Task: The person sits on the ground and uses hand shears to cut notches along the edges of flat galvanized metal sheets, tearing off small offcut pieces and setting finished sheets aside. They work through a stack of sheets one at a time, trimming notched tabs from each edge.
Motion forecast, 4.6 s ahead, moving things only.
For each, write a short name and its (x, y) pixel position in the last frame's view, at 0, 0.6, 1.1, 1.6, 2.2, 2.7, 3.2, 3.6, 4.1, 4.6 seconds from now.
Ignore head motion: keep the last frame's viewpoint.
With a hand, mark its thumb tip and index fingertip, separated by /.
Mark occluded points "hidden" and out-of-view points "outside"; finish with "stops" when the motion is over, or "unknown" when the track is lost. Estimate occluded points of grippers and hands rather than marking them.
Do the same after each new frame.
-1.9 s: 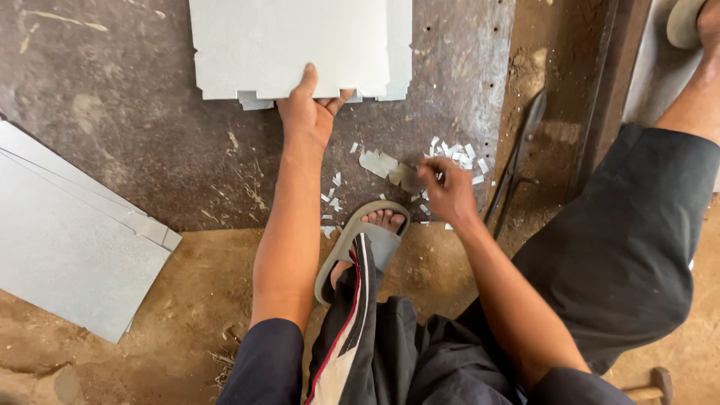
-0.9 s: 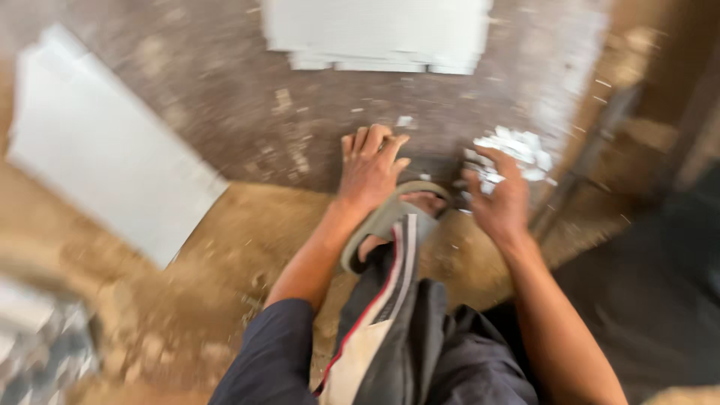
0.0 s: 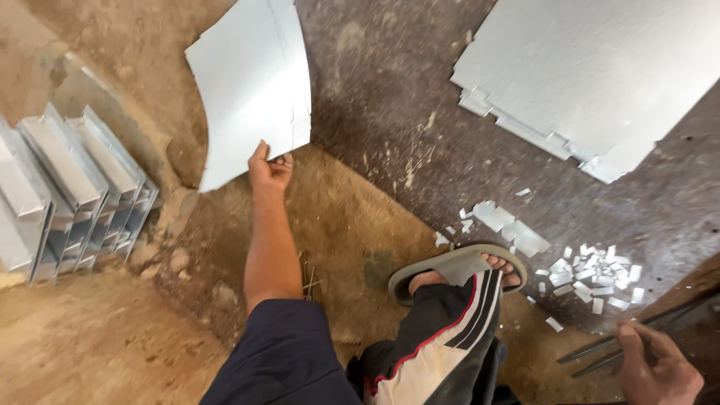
bunch of galvanized metal sheets: (253, 90) (455, 62) (616, 127) (660, 90) outside (643, 188) (635, 203) (581, 242) (608, 212) (637, 99)
left hand: (260, 126)/(267, 128) (402, 165)/(400, 141) (502, 276)/(490, 284) (461, 65)/(430, 38) (473, 109)/(454, 105) (477, 106)/(457, 98) (480, 128)/(457, 118) (485, 141)/(476, 132) (481, 134)/(460, 129) (475, 116)/(458, 109)
right hand: (626, 329)/(625, 329) (695, 212)/(602, 182) (613, 200)/(625, 218) (597, 198)/(622, 187) (674, 178)/(691, 183) (614, 173)/(634, 173) (598, 183)/(623, 184) (589, 176)/(609, 169) (592, 180)/(603, 177) (587, 200)/(593, 209)

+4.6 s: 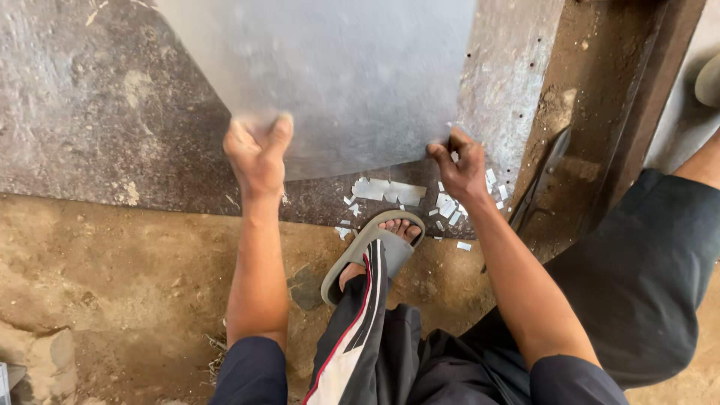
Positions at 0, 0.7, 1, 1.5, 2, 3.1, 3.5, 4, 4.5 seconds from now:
bunch of galvanized metal sheets: (338, 68) (345, 80) (341, 95) (343, 101) (343, 112) (340, 112) (338, 108) (339, 107) (339, 79)
small notched metal template strip: (389, 191) (389, 191) (389, 191) (389, 191) (389, 191) (417, 153) (417, 154) (413, 152) (394, 157)
left hand: (286, 113)/(269, 114) (289, 159)/(272, 148) (296, 178)/(280, 163) (315, 177)/(282, 152) (345, 192)/(337, 173) (418, 160)/(423, 151) (419, 165)/(423, 154) (424, 177)/(426, 156) (415, 139)/(417, 135)
right hand: (420, 138)/(429, 143) (416, 139)/(424, 140) (416, 145)/(435, 118) (422, 153)/(431, 117) (417, 152)/(427, 116) (420, 156)/(428, 117) (423, 159)/(429, 121) (423, 146)/(437, 129) (427, 150)/(439, 133)

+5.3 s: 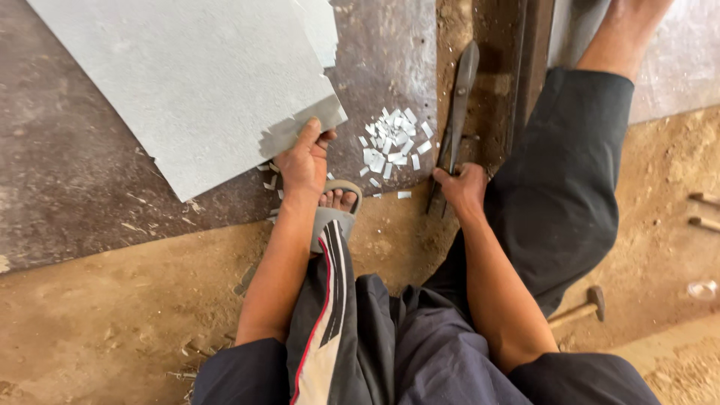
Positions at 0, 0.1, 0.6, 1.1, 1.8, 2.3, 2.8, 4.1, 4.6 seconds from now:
bunch of galvanized metal sheets: (202, 77) (196, 77) (205, 76) (211, 88) (205, 80) (206, 82) (174, 121) (200, 137) (199, 139)
small notched metal template strip: (302, 126) (300, 126) (293, 125) (291, 127) (295, 125) (288, 127) (204, 159) (197, 164) (195, 164)
long-handled metal hand shears: (454, 126) (455, 126) (481, 111) (367, 168) (367, 175) (368, 175) (385, 136) (312, 145) (303, 154)
left hand: (315, 106)/(306, 92) (315, 107)/(302, 93) (311, 109)/(309, 95) (312, 108)/(313, 99) (313, 106)/(316, 101) (305, 108)/(310, 101) (231, 165)/(233, 163) (230, 172)/(236, 179) (228, 172)/(233, 175)
right hand: (427, 161)/(446, 173) (429, 162)/(439, 171) (429, 174)/(424, 195) (378, 221)/(372, 224) (374, 214)/(388, 228) (385, 222)/(378, 224) (430, 172)/(443, 172) (361, 135)/(395, 123) (361, 147)/(394, 126)

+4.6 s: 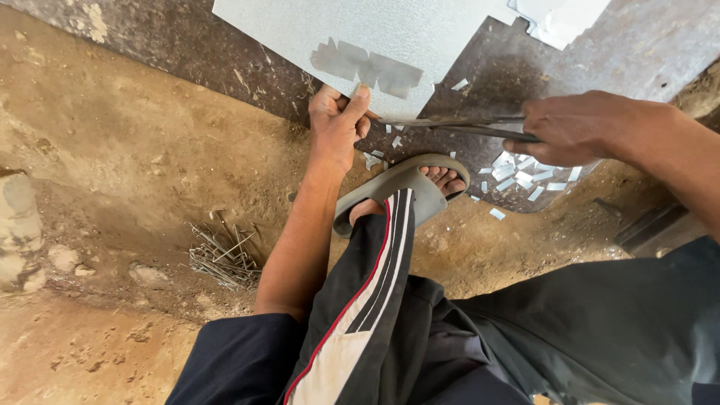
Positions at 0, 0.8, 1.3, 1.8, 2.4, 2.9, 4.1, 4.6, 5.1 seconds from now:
bunch of galvanized metal sheets: (362, 32) outside outside outside outside outside outside (441, 1) (441, 0)
small notched metal template strip: (366, 69) (513, 78) (530, 75) (497, 164) (490, 168) stops
long-handled metal hand shears: (461, 125) (589, 215) (653, 219) stops
left hand: (366, 85)/(366, 91) (461, 68)/(473, 78) (476, 114)/(478, 98) (459, 126)/(475, 120) (383, 40)/outside (212, 16)/outside (339, 40)/(338, 31) (355, 81)/(322, 16) (365, 68)/(334, 2)
right hand: (506, 149)/(551, 149) (538, 227)/(546, 239) (547, 55)/(534, 49) (552, 62)/(526, 57) (400, 128)/(416, 70) (410, 98)/(406, 87) (511, 91)/(501, 101) (505, 97)/(561, 55) (503, 96)/(546, 46)

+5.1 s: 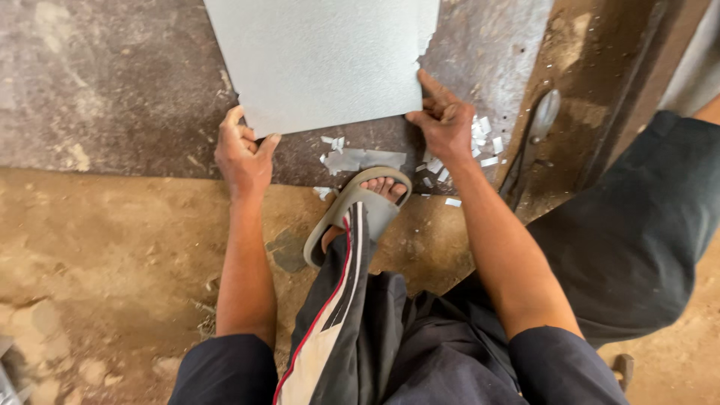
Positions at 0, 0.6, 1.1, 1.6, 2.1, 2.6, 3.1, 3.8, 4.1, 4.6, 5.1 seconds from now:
bunch of galvanized metal sheets: (317, 56) (319, 46) (312, 33) (314, 49) (314, 51) (317, 56) (312, 53) (306, 47) stops
small notched metal template strip: (366, 161) (369, 157) (401, 95) (401, 97) (400, 97) (378, 101) (376, 104) (376, 104) (379, 106) (381, 102) (384, 102)
long-handled metal hand shears: (528, 152) (528, 152) (528, 152) (528, 152) (528, 152) (528, 152) (528, 152) (528, 176) (536, 161) (427, 182) (427, 175)
left hand: (284, 123)/(239, 85) (356, 165)/(360, 142) (393, 111)/(392, 84) (390, 111)/(400, 100) (391, 109)/(399, 103) (422, 149)/(417, 139) (398, 92)/(396, 82) (396, 94)/(393, 81) (396, 94)/(402, 87) stops
right hand: (402, 106)/(413, 59) (399, 102)/(416, 50) (402, 103)/(416, 49) (403, 108)/(415, 54) (403, 106)/(417, 55) (409, 92)/(429, 75) (462, 124)/(489, 111) (500, 184)/(501, 182) (476, 203)/(465, 220) (420, 214)/(415, 216) (420, 204)/(423, 220)

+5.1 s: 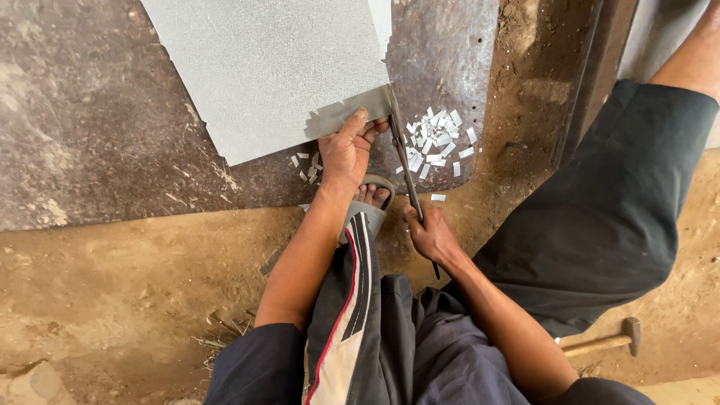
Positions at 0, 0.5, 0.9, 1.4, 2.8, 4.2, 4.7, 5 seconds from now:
bunch of galvanized metal sheets: (270, 65) (269, 67) (237, 89) (225, 112) (237, 119) (273, 67) (276, 81) (274, 64)
small notched metal template strip: (348, 113) (345, 111) (277, 118) (249, 130) (257, 132) (328, 99) stops
long-handled metal hand shears: (406, 174) (405, 170) (423, 163) (377, 134) (347, 139) (498, 147) stops
left hand: (365, 98)/(367, 94) (368, 101)/(367, 91) (291, 126)/(301, 124) (258, 142)/(257, 146) (263, 151)/(259, 150) (329, 109)/(338, 111) (328, 110)/(341, 116) (343, 158)/(351, 156)
right hand: (406, 203)/(411, 218) (405, 203)/(411, 218) (445, 209)/(440, 201) (417, 139)/(422, 126) (397, 129)/(434, 119) (399, 103)/(403, 116) (413, 105)/(412, 102) (387, 75)/(377, 91)

